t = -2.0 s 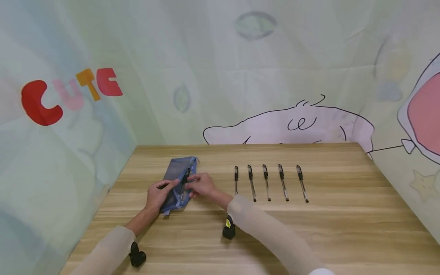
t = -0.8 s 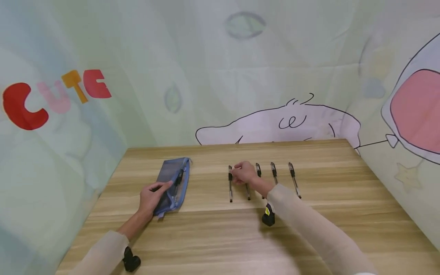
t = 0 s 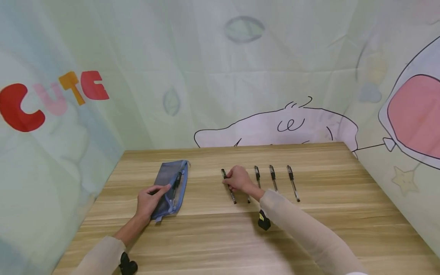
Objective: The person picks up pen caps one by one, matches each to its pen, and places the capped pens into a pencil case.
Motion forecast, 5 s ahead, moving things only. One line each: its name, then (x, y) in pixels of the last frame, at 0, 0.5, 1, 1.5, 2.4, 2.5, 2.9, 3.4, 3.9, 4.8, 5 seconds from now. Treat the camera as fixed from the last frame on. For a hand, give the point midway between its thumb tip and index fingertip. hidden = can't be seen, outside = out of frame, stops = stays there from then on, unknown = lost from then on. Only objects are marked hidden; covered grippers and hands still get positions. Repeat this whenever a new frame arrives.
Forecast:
black capped pen: (229, 186) (230, 183) (215, 185) (192, 180) (177, 189) (177, 189) (177, 188) (175, 190) (174, 190) stops
right hand: (217, 181) (218, 176) (207, 176) (186, 174) (173, 185) (172, 186) (172, 185) (169, 187) (167, 194) (167, 191) (178, 187)

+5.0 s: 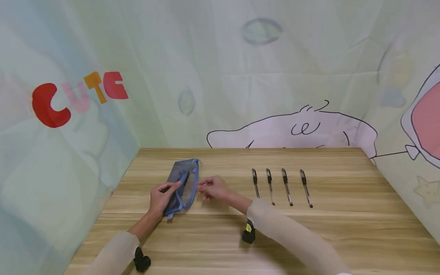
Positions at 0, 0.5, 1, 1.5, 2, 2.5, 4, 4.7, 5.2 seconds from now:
black capped pen: (256, 187) (256, 187) (256, 187) (256, 187) (256, 187) (257, 187) (222, 187) (196, 185) (187, 187)
right hand: (190, 186) (226, 178) (249, 175) (251, 180) (250, 183) (246, 185) (214, 183) (190, 180) (182, 184)

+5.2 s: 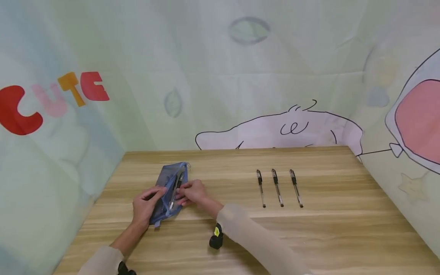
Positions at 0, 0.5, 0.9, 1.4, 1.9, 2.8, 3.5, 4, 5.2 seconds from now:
black capped pen: (261, 188) (261, 188) (261, 188) (261, 188) (261, 188) (259, 189) (258, 187) (246, 185) (187, 184)
right hand: (170, 189) (166, 188) (168, 192) (203, 189) (240, 181) (250, 181) (248, 180) (238, 177) (182, 180)

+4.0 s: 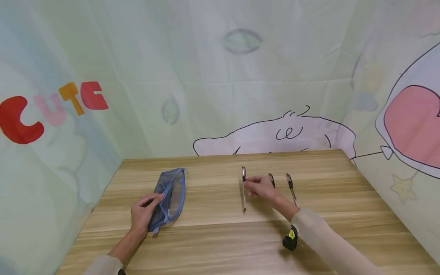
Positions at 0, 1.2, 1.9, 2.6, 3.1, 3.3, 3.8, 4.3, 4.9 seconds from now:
black capped pen: (244, 189) (186, 190) (174, 199) stops
right hand: (235, 181) (181, 185) (168, 194) (173, 195) (205, 186) (215, 183) (240, 177) (258, 173) (267, 179)

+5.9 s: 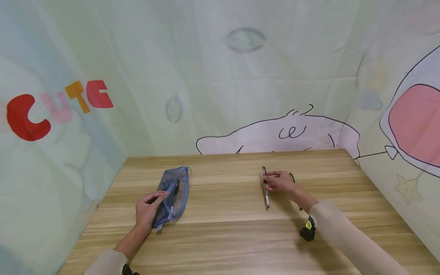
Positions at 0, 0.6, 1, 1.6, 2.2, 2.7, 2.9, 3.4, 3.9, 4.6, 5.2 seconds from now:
black capped pen: (266, 187) (225, 190) (199, 183) (186, 185) (177, 197) stops
right hand: (255, 176) (218, 178) (194, 174) (180, 175) (171, 190) (173, 191) (178, 193) (228, 179) (275, 170) (289, 180) (285, 180)

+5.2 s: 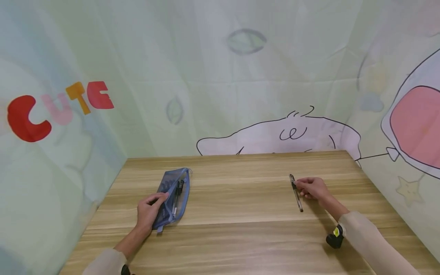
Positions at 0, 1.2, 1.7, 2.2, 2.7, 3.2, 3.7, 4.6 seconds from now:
black capped pen: (296, 192) (287, 189) (256, 187) (225, 188) (199, 187) (182, 196) stops
right hand: (286, 181) (277, 177) (247, 175) (217, 177) (195, 177) (178, 185) (175, 190) (174, 195)

